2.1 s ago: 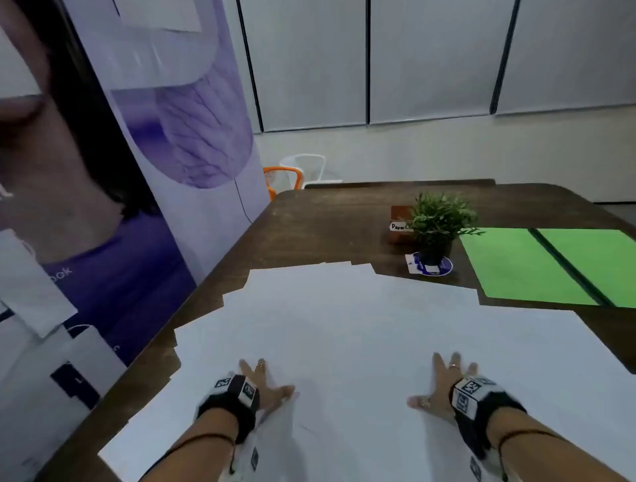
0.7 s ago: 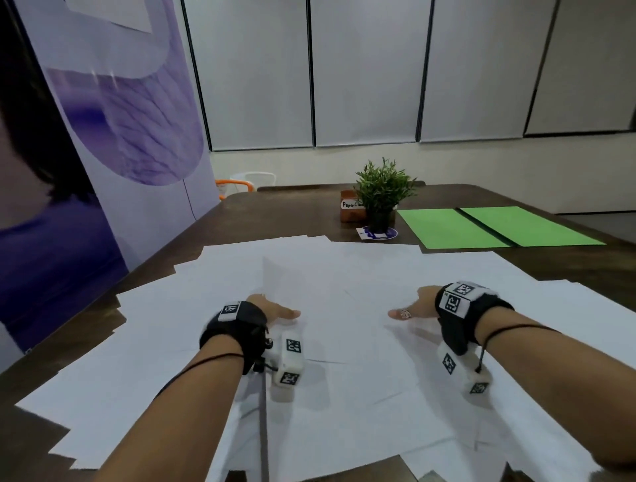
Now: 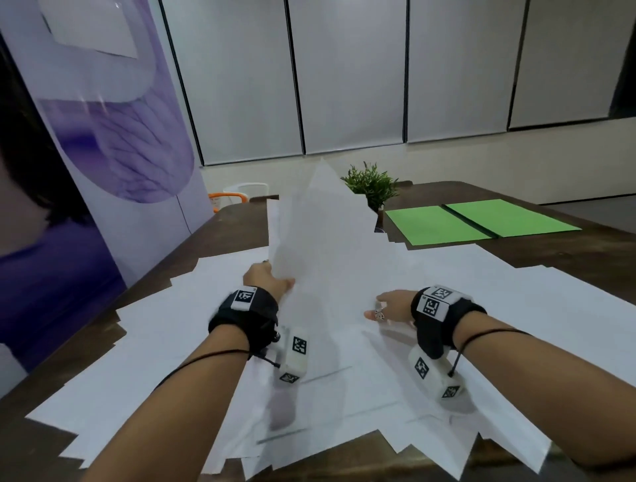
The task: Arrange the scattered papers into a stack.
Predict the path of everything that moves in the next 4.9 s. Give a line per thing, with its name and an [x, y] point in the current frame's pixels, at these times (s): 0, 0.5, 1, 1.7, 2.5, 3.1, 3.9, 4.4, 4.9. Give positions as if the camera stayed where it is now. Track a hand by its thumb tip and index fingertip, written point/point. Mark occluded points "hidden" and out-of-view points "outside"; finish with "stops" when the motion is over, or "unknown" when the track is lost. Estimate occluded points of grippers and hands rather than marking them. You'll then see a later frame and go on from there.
bunch of white paper sheets: [328, 283] [283, 193] [299, 179] [301, 235] [309, 166] [319, 196] [316, 208] [324, 224] [332, 239]
left hand: [291, 280]/[279, 274] [208, 200]/[203, 199] [228, 180]/[223, 184] [269, 225]/[257, 215] [275, 194]/[250, 186] [273, 188]/[256, 177] [284, 238]/[268, 224] unknown
right hand: [367, 312]/[383, 309] [347, 186]/[407, 158] [364, 176]/[386, 164] [335, 231]/[343, 232] [342, 197]/[358, 186] [352, 196]/[365, 177] [348, 238]/[353, 219] unknown

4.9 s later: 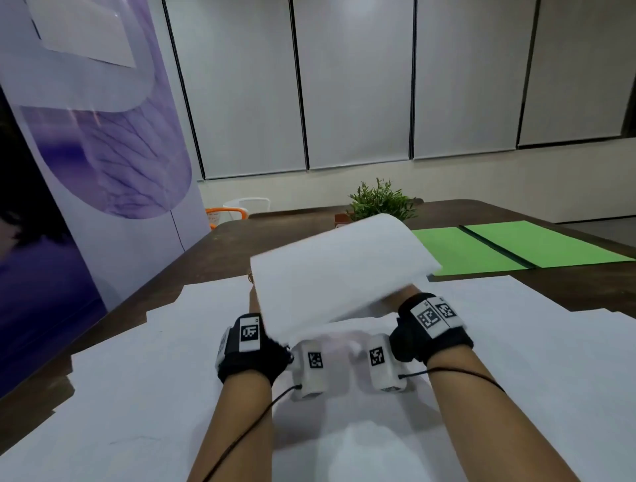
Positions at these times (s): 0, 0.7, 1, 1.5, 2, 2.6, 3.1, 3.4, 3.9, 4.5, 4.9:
bunch of white paper sheets: [341, 270] [378, 232] [525, 249] outside outside outside stops
bunch of white paper sheets: hidden hidden hidden hidden hidden outside outside [444, 473] [395, 443] [374, 402] [374, 343]
left hand: [296, 309]/[266, 279] [354, 268]/[338, 263] [509, 299]/[483, 297] outside/[568, 385] outside/[568, 390] outside/[446, 456] outside/[406, 436] [371, 415]/[337, 388] [317, 408]/[286, 379] [305, 374]/[281, 358] [287, 329]/[254, 333]
right hand: [372, 281]/[377, 273] [473, 239]/[469, 245] [615, 304]/[605, 276] outside outside outside outside/[619, 453] [506, 369]/[546, 385] [519, 413]/[475, 350] [439, 377]/[449, 350] [474, 330]/[476, 303]

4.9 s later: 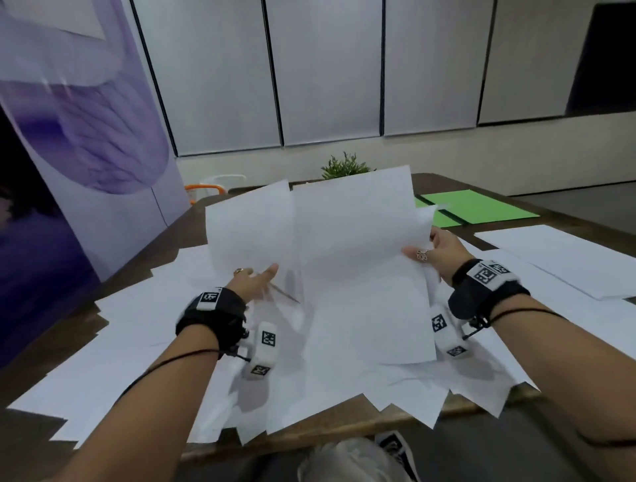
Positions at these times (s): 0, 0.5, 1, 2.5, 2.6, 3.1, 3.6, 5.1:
bunch of white paper sheets: [338, 268] [364, 303] [326, 312] [316, 183] [319, 174] [322, 196] [328, 205] [333, 229]
left hand: [276, 263]/[250, 272] [289, 290]/[272, 305] [278, 300]/[248, 295] [273, 202]/[254, 180] [280, 196]/[262, 179] [288, 182]/[277, 171] [296, 143]/[256, 127] [290, 287]/[285, 271]
right hand: [402, 253]/[404, 236] [417, 280]/[423, 251] [363, 297]/[374, 275] [356, 194]/[360, 173] [358, 194]/[361, 182] [358, 191]/[363, 174] [358, 175]/[367, 151] [399, 282]/[386, 254]

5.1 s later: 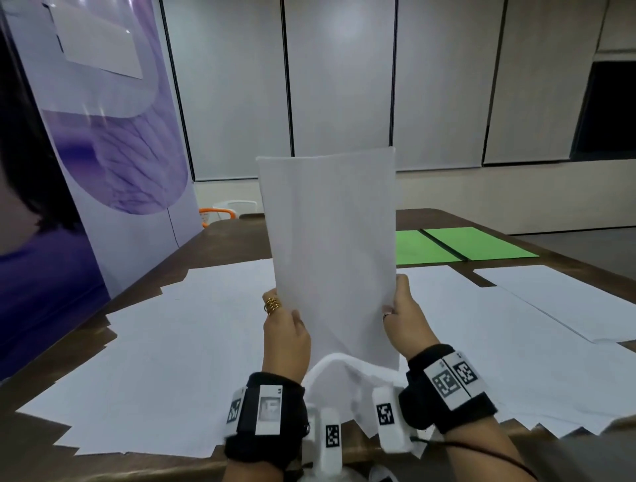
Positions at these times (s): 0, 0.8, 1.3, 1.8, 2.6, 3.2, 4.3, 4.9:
bunch of white paper sheets: [333, 258] [412, 258] [504, 265] [570, 252] [557, 274] [605, 303] stops
bunch of white paper sheets: hidden hidden hidden hidden hidden [458, 340] [449, 319] [397, 266]
left hand: [291, 310]/[287, 295] [348, 288]/[350, 287] [465, 290]/[449, 281] [476, 372]/[476, 334] [478, 376]/[480, 341] [410, 370]/[388, 321] [404, 367]/[378, 322] [357, 257]/[349, 240]
right hand: [393, 312]/[382, 284] [461, 290]/[460, 278] [518, 304]/[514, 285] [605, 286]/[614, 283] [611, 326]/[601, 292] [529, 333]/[548, 334] [494, 326]/[494, 306] [457, 280]/[462, 256]

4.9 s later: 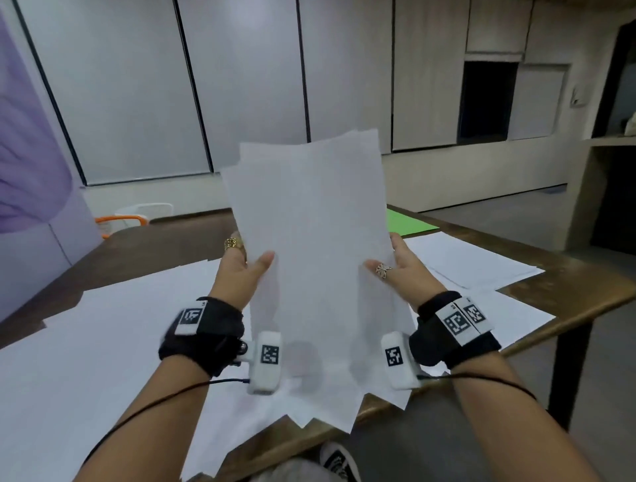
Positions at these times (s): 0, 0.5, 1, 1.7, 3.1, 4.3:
bunch of white paper sheets: [313, 253] [322, 253] [320, 260] [399, 226] [464, 261] [464, 261]
bunch of white paper sheets: hidden hidden hidden hidden [394, 308] [343, 325]
left hand: [271, 250]/[262, 233] [277, 227]/[249, 204] [278, 288]/[273, 284] [365, 246]/[368, 248] [379, 340]/[364, 310] [287, 373]/[287, 318]
right hand: [367, 259]/[369, 235] [373, 240]/[375, 231] [378, 312]/[376, 291] [456, 282]/[461, 275] [407, 291]/[422, 291] [382, 298]/[405, 300]

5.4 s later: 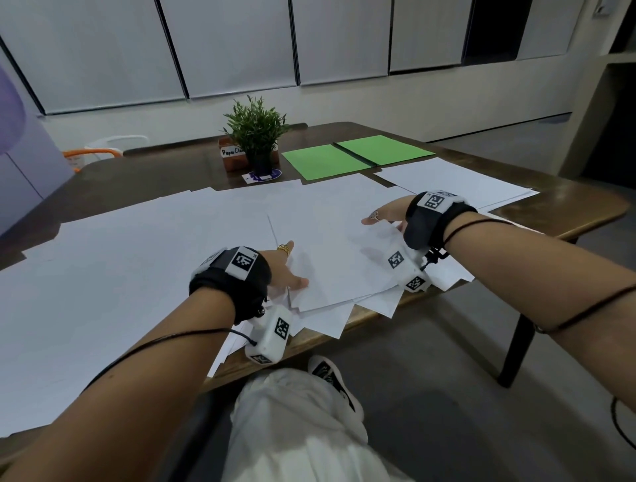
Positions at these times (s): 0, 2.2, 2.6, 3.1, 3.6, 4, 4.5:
bunch of white paper sheets: [333, 250] [313, 243] [307, 131] [308, 104] [324, 139] [330, 148] [360, 137]
left hand: [308, 278]/[286, 237] [258, 259]/[249, 243] [283, 189]/[268, 187] [259, 164]/[247, 161] [252, 170]/[233, 154] [278, 202]/[256, 183] [317, 188]/[317, 176]
right hand: [364, 227]/[379, 223] [357, 241]/[358, 224] [371, 193]/[369, 172] [381, 163]/[387, 154] [382, 176]/[383, 151] [393, 217]/[386, 192] [439, 209]/[446, 203]

